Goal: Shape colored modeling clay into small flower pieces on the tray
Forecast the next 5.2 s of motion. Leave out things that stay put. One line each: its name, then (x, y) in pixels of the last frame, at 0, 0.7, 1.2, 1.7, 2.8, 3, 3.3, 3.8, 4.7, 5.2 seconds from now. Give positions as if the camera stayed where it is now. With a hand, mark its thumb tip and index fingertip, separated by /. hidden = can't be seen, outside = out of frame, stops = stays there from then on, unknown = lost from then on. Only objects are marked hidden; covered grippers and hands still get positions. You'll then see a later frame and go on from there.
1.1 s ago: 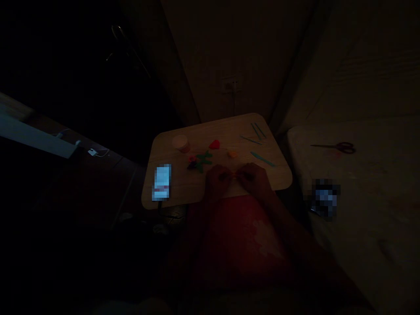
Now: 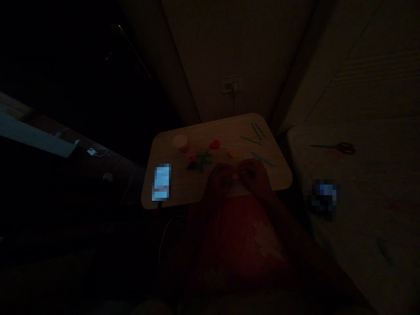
left hand: (231, 178)/(236, 173) (233, 174)/(232, 173) (232, 173)/(232, 174) (233, 176)/(229, 166) (232, 176)/(232, 173) (232, 177)/(233, 173) (228, 177)/(233, 176) (230, 176)/(230, 172) (232, 178)/(235, 171) (225, 181)/(226, 164)
right hand: (240, 172)/(238, 173) (237, 175)/(235, 173) (236, 174)/(235, 175) (238, 172)/(237, 172) (236, 176)/(232, 175) (236, 176)/(232, 176) (235, 177)/(233, 178) (235, 176)/(234, 174) (238, 175)/(235, 171) (233, 187)/(231, 171)

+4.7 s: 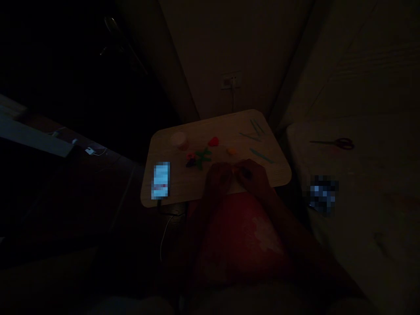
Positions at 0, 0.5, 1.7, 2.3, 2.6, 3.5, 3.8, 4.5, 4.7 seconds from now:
left hand: (231, 175)/(234, 168) (224, 179)/(225, 162) (233, 175)/(232, 160) (234, 175)/(232, 164) (233, 175)/(233, 166) (233, 172)/(232, 167) stops
right hand: (237, 172)/(234, 169) (232, 184)/(230, 168) (235, 183)/(232, 168) (237, 184)/(232, 172) (237, 183)/(232, 178) (238, 181)/(234, 167) (234, 183)/(230, 166) (233, 186)/(231, 168) (233, 186)/(230, 169)

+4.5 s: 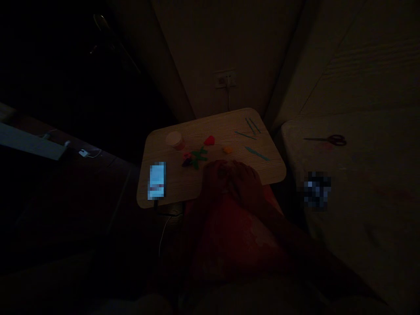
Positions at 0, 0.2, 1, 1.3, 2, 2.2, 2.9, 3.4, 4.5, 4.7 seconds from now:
right hand: (229, 184)/(227, 167) (229, 184)/(226, 167) (231, 183)/(225, 170) (232, 183)/(225, 170) (232, 183)/(227, 168) (232, 183)/(226, 168) (232, 183)/(227, 167) (233, 182)/(233, 163) (230, 179)/(229, 166) (228, 173)/(230, 168)

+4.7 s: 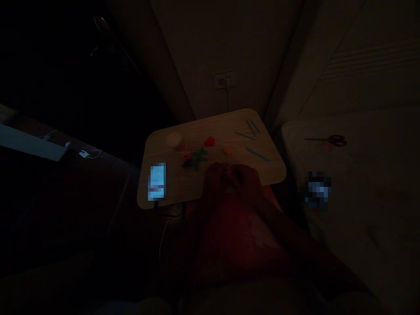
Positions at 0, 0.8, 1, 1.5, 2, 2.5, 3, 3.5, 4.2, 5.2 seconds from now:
left hand: (228, 173)/(229, 167) (231, 181)/(234, 162) (231, 181)/(234, 162) (231, 181)/(230, 161) (228, 179)/(218, 159) (229, 180)/(218, 162) (237, 182)/(228, 161) (236, 184)/(230, 163) (235, 186)/(231, 162) (227, 172)/(229, 162)
right hand: (228, 174)/(230, 169) (234, 168)/(230, 165) (234, 169)/(229, 165) (235, 178)/(232, 162) (234, 181)/(235, 160) (232, 182)/(233, 161) (233, 181)/(232, 163) (232, 182)/(230, 162) (232, 182)/(230, 163) (237, 170)/(234, 164)

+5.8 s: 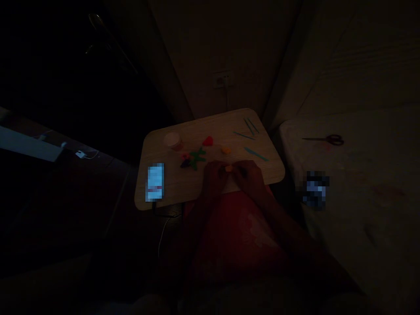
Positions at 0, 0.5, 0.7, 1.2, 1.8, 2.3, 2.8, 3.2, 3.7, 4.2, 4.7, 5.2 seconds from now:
teal plastic sculpting knife: hidden (254, 155) (254, 157) (238, 162) (233, 165) (232, 166) (232, 165) stops
right hand: (234, 170)/(231, 168) (256, 155)/(257, 153) (257, 155)/(256, 156) (243, 163)/(241, 165) (232, 165)/(234, 166) (231, 166)/(231, 166) (230, 164)/(232, 166) (230, 164)/(232, 165) (233, 163)/(235, 167) stops

